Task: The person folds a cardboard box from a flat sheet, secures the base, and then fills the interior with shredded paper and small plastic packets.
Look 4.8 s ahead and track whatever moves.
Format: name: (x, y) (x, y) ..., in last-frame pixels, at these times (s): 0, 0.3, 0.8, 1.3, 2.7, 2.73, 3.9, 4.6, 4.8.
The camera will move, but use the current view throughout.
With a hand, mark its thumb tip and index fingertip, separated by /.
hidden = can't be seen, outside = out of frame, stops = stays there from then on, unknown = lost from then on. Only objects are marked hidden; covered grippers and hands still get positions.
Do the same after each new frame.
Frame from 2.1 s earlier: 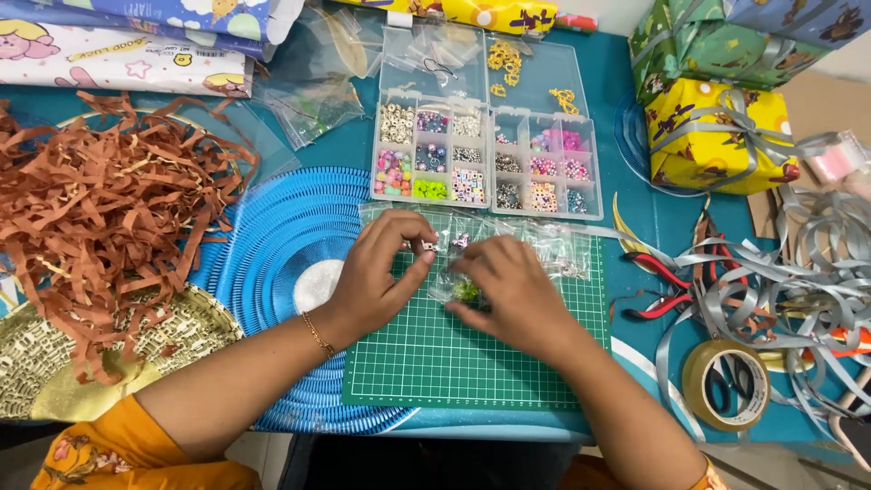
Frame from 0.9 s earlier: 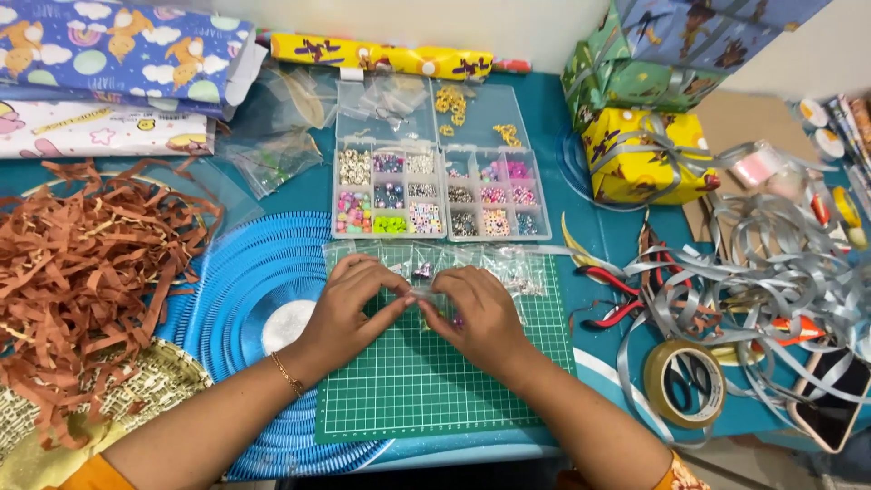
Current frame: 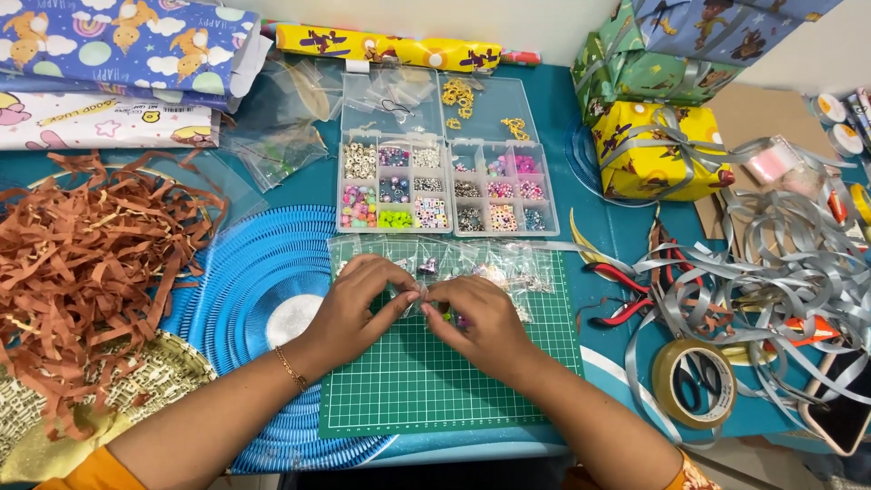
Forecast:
left hand: (413, 296)/(416, 289) (414, 294)/(417, 289) (414, 300)/(421, 288) (402, 283)/(407, 271) (416, 306)/(401, 313) (418, 306)/(404, 310) (425, 310)/(424, 286) (426, 309)/(427, 282) (421, 306)/(425, 276)
right hand: (424, 307)/(424, 301) (424, 306)/(419, 294) (433, 299)/(429, 298) (430, 296)/(419, 295) (434, 303)/(444, 318) (435, 302)/(445, 316) (413, 316)/(414, 305) (424, 308)/(417, 298) (426, 311)/(419, 295)

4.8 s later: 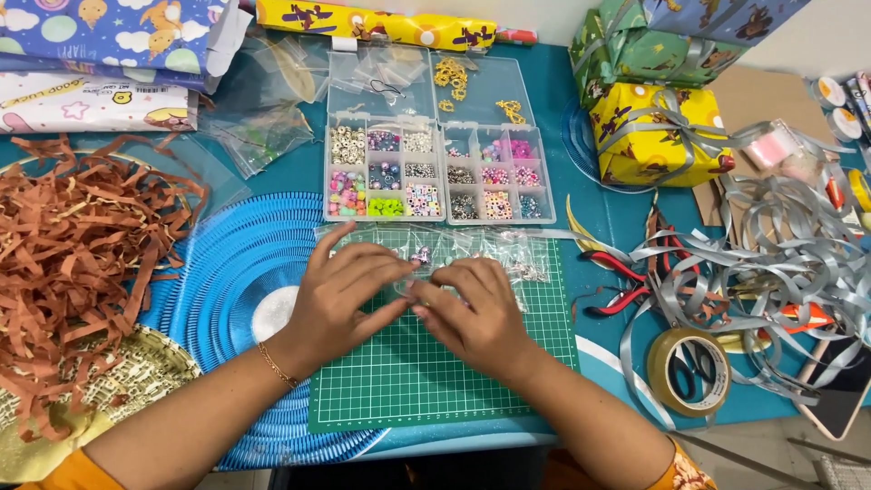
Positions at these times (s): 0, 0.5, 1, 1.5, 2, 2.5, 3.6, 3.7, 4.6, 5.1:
small clear zip bag: (407, 286) (406, 275) (406, 277) (404, 275) (407, 277) (409, 282) (395, 266) stops
left hand: (414, 298)/(417, 267) (411, 290)/(410, 257) (413, 293)/(413, 265) (413, 293)/(413, 261) (413, 295)/(413, 264) (417, 300)/(419, 270) (409, 282)/(402, 250) stops
right hand: (419, 303)/(411, 287) (536, 215)/(524, 215) (558, 196)/(543, 206) (549, 203)/(535, 203) (546, 207)/(525, 187) (548, 205)/(533, 197) (533, 201)/(529, 197) (535, 196)/(533, 191) (409, 265)/(404, 260) (410, 265)/(407, 263)

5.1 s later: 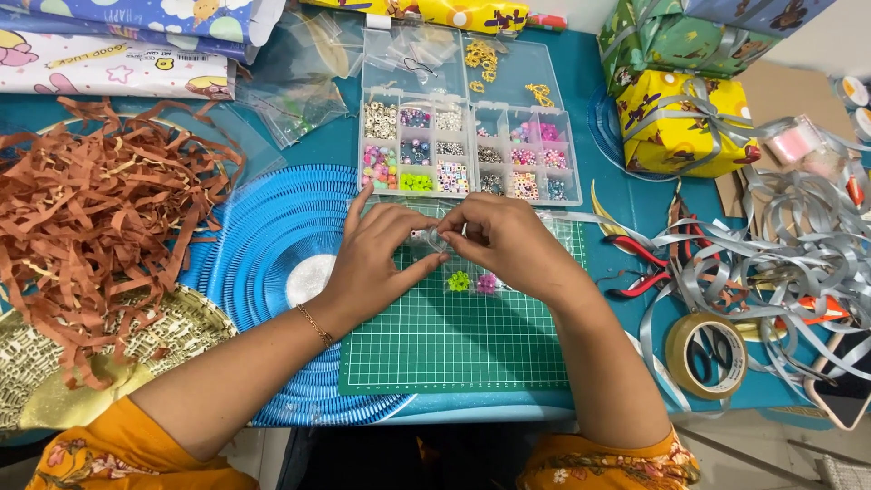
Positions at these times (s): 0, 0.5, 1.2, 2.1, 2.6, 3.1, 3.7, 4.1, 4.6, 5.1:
small clear zip bag: (433, 241) (311, 153) (377, 178) (414, 219) (417, 220) (416, 218) (419, 220) (420, 225) (405, 219) (412, 219)
left hand: (442, 258)/(437, 225) (325, 168)/(321, 151) (396, 191)/(377, 162) (431, 232)/(420, 201) (437, 235)/(427, 200) (434, 233)/(424, 199) (434, 236)/(427, 199) (436, 240)/(430, 206) (429, 231)/(419, 199) (432, 235)/(420, 196)
right hand: (447, 236)/(443, 234) (438, 215)/(429, 206) (413, 303)/(409, 284) (438, 220)/(442, 216) (568, 184)/(565, 177) (550, 185)/(565, 180) (561, 182)/(555, 180) (507, 179)/(505, 168) (419, 204)/(415, 200) (435, 206)/(425, 202)

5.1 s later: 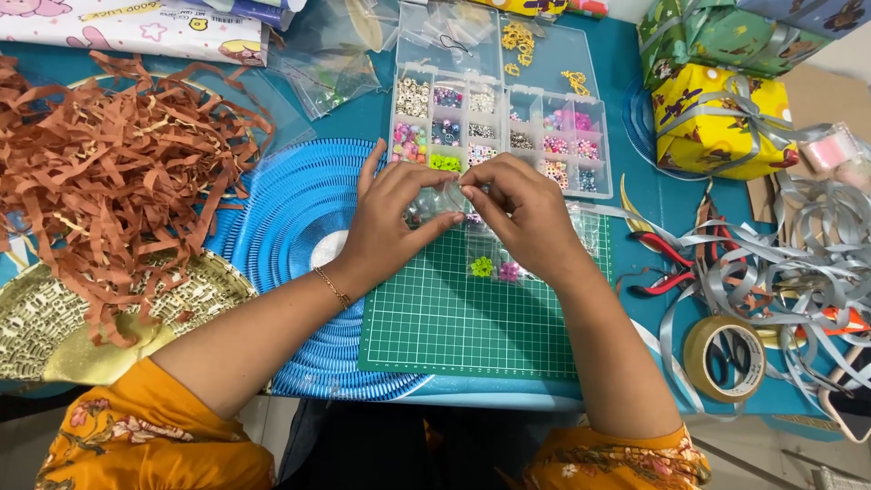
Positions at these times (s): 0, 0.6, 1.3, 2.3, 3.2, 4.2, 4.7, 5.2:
right hand: (470, 187)/(461, 182) (467, 207)/(456, 199) (467, 194)/(455, 182) (584, 176)/(581, 172) (550, 167)/(543, 152) (584, 179)/(580, 176) stops

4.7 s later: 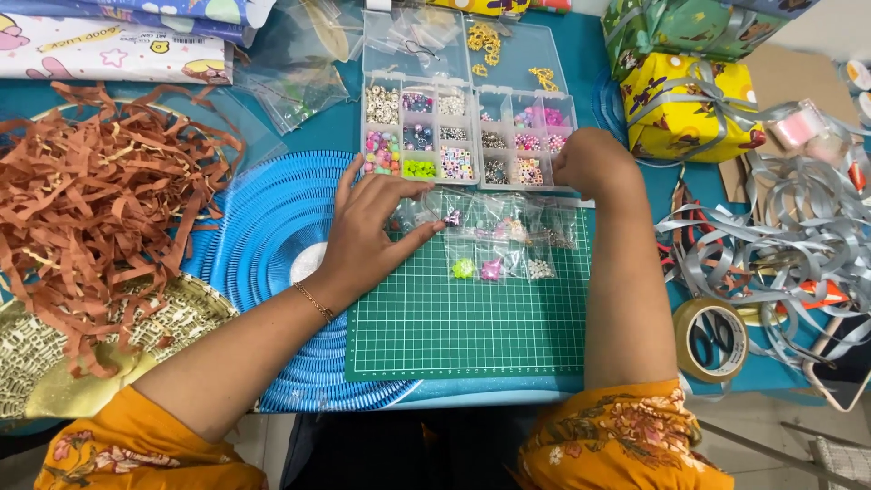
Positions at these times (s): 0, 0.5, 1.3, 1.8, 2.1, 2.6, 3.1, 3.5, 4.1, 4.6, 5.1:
small clear zip bag: (426, 207) (427, 206) (411, 206) (406, 205) (408, 207) (412, 200) (414, 200) (417, 201) (418, 200) (420, 201) (421, 209)
right hand: (554, 174)/(555, 168) (556, 175)/(556, 169) (427, 191)/(418, 184) (421, 191)/(414, 187) (419, 194)/(414, 183) (444, 181)/(430, 171) (563, 169)/(562, 175) (556, 176)/(553, 172) (550, 176)/(550, 172) (564, 174)/(561, 182) (492, 166)/(481, 152)

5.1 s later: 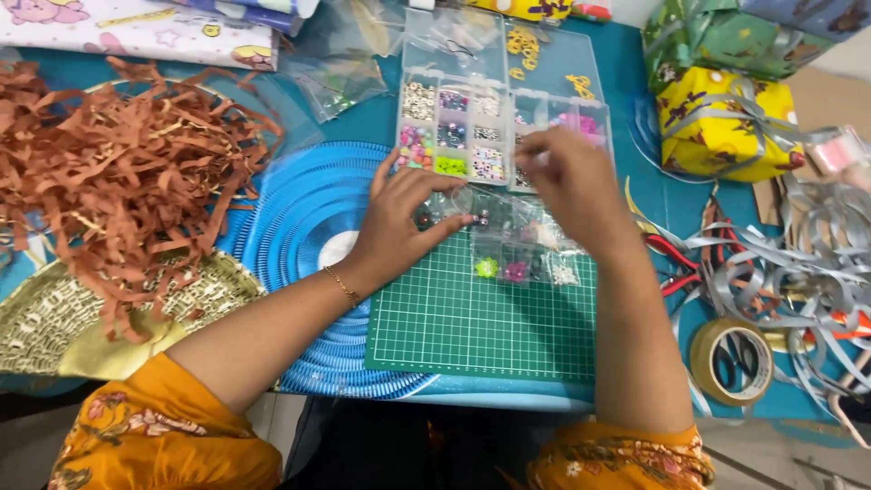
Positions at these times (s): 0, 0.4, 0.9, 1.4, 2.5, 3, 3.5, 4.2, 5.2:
left hand: (475, 222)/(465, 183) (470, 218)/(458, 182) (468, 216)/(458, 179) (468, 214)/(459, 177) (467, 212)/(460, 174) (469, 212)/(460, 174) (468, 211)/(459, 174) (467, 213)/(458, 175) (463, 205)/(450, 169)
right hand: (524, 167)/(514, 152) (458, 194)/(449, 189) (462, 190)/(454, 186) (468, 196)/(455, 185) (592, 185)/(588, 187) (591, 185)/(588, 188) (579, 182)/(580, 181) (465, 175)/(457, 169) (469, 179)/(452, 180)

